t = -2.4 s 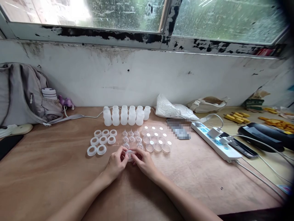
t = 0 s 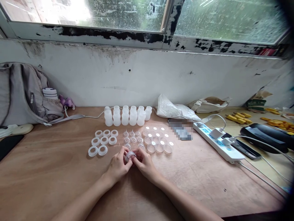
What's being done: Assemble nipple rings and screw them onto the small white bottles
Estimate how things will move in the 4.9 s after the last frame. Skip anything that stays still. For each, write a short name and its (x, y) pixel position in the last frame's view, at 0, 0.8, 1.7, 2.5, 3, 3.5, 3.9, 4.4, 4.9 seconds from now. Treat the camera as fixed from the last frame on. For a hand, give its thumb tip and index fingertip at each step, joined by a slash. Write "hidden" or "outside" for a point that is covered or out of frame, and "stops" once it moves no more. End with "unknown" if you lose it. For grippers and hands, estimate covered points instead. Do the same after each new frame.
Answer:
white screw ring: (130, 155) (131, 156) (132, 158) (131, 158) (132, 157) (130, 156) (130, 156) (135, 153) (137, 153)
clear silicone nipple: (130, 154) (131, 154) (132, 156) (131, 156) (132, 156) (131, 155) (132, 155) (139, 152) (142, 149)
left hand: (130, 158)/(129, 154) (130, 155)/(130, 155) (130, 155)/(131, 156) (130, 156)/(129, 156) (131, 157)/(130, 154) (130, 155)/(130, 152) (131, 155)/(131, 152) (122, 138)/(124, 136) (120, 118)/(119, 116)
right hand: (132, 156)/(131, 155) (134, 155)/(131, 150) (133, 155)/(130, 156) (133, 155)/(131, 155) (135, 156)/(133, 156) (134, 152)/(134, 147) (135, 152)/(132, 147) (140, 148)/(141, 152) (143, 144)/(144, 152)

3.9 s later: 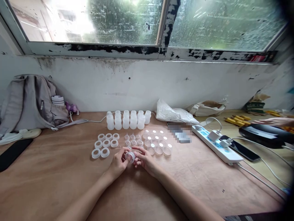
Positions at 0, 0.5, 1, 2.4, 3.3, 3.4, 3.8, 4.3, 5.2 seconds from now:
white screw ring: (130, 157) (134, 154) (137, 154) (136, 149) (135, 157) (136, 157) (135, 153) (135, 155) (138, 155)
clear silicone nipple: (132, 156) (139, 153) (141, 151) (140, 149) (139, 155) (140, 157) (139, 151) (139, 153) (141, 153)
small white bottle: (118, 123) (118, 123) (119, 122) (125, 154) (124, 160) (125, 161) (125, 158) (125, 159) (126, 166)
left hand: (131, 156)/(131, 154) (123, 141)/(125, 139) (121, 122)/(120, 121) (127, 160)/(124, 147) (125, 166)/(127, 152) (125, 167)/(128, 153) (126, 164)/(127, 150) (126, 164)/(128, 151) (131, 164)/(135, 165)
right hand: (135, 153)/(133, 149) (140, 149)/(141, 154) (142, 146)/(143, 153) (142, 148)/(141, 146) (139, 150)/(145, 158) (139, 150)/(145, 159) (141, 149)/(143, 156) (141, 148)/(144, 157) (135, 157)/(138, 157)

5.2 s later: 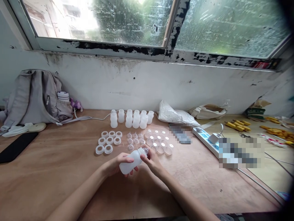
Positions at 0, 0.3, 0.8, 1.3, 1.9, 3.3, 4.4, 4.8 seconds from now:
white screw ring: (142, 153) (139, 150) (141, 151) (137, 149) (138, 150) (144, 159) (144, 165) (142, 161)
clear silicone nipple: (145, 151) (143, 149) (144, 150) (143, 150) (141, 149) (148, 159) (149, 164) (146, 160)
small white bottle: (130, 162) (130, 155) (131, 163) (130, 155) (129, 153) (133, 160) (133, 168) (131, 163)
clear bottle cap: hidden hidden hidden (146, 153) (146, 153) (149, 160) (148, 161) (146, 159)
left hand: (135, 161)/(139, 162) (134, 163)/(135, 157) (134, 167)/(137, 165) (131, 162)/(131, 149) (130, 160)/(130, 149) (133, 168)/(135, 154) (134, 173)/(136, 160) (132, 167)/(135, 155)
right hand: (139, 154)/(142, 154) (136, 147)/(141, 154) (137, 147)/(141, 153) (137, 146)/(139, 149) (152, 146)/(154, 145) (148, 144)/(143, 151) (144, 150)/(141, 158) (143, 148)/(141, 155)

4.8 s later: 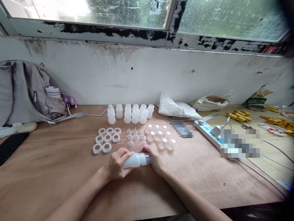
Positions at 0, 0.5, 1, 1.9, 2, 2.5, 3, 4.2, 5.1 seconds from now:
white screw ring: (143, 159) (140, 135) (131, 124) (120, 109) stops
clear silicone nipple: (148, 158) (144, 135) hidden hidden hidden hidden hidden hidden hidden
small white bottle: (132, 161) (128, 142) (119, 117) stops
clear bottle cap: (149, 158) (144, 136) hidden hidden hidden hidden hidden hidden hidden
white screw ring: (107, 147) hidden hidden (112, 145) (113, 146) (124, 147) (129, 149) (132, 152) (132, 154)
clear silicone nipple: (144, 144) (144, 144) (144, 144) (144, 144) (144, 144) (145, 143) (141, 146) (137, 150) (133, 152)
left hand: (133, 167)/(136, 154) (124, 150)/(123, 137) (114, 147)/(116, 140) (115, 148)/(114, 142) (117, 147)/(118, 141) (124, 151)/(128, 141) (128, 154)/(131, 145) (133, 158)/(130, 153) (132, 153)/(133, 151)
right hand: (145, 145)/(142, 153) (139, 138)/(140, 130) (117, 112)/(119, 106) (128, 122)/(126, 120) (134, 129)/(131, 128) (146, 144)/(145, 141) (141, 146)/(139, 146) (137, 150)/(138, 146) (132, 152)/(133, 150)

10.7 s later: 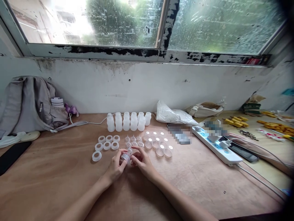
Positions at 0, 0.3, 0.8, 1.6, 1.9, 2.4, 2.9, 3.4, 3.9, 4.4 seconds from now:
white screw ring: (125, 158) (125, 160) (139, 151) (139, 152) (138, 154) (138, 148) (135, 151) (135, 151) (137, 155) (135, 155)
clear silicone nipple: (127, 156) (128, 158) (142, 149) (143, 150) (142, 151) (142, 146) (140, 149) (139, 150) (141, 154) (139, 153)
small white bottle: (126, 124) (126, 124) (126, 124) (127, 135) (124, 152) (123, 151) (125, 156) (124, 157) stops
left hand: (127, 159)/(128, 153) (127, 159)/(127, 152) (126, 142)/(128, 136) (125, 132)/(125, 131) (121, 150)/(123, 149) (126, 157)/(123, 144) (125, 161)/(126, 151) (125, 161)/(126, 151) (127, 165)/(128, 155) (126, 164)/(127, 154)
right hand: (132, 156)/(131, 149) (131, 156)/(131, 155) (144, 144)/(145, 148) (144, 145)/(144, 149) (143, 146)/(143, 150) (145, 145)/(144, 147) (142, 147)/(141, 147) (142, 146)/(141, 148) (141, 147)/(146, 156) (141, 149)/(145, 155)

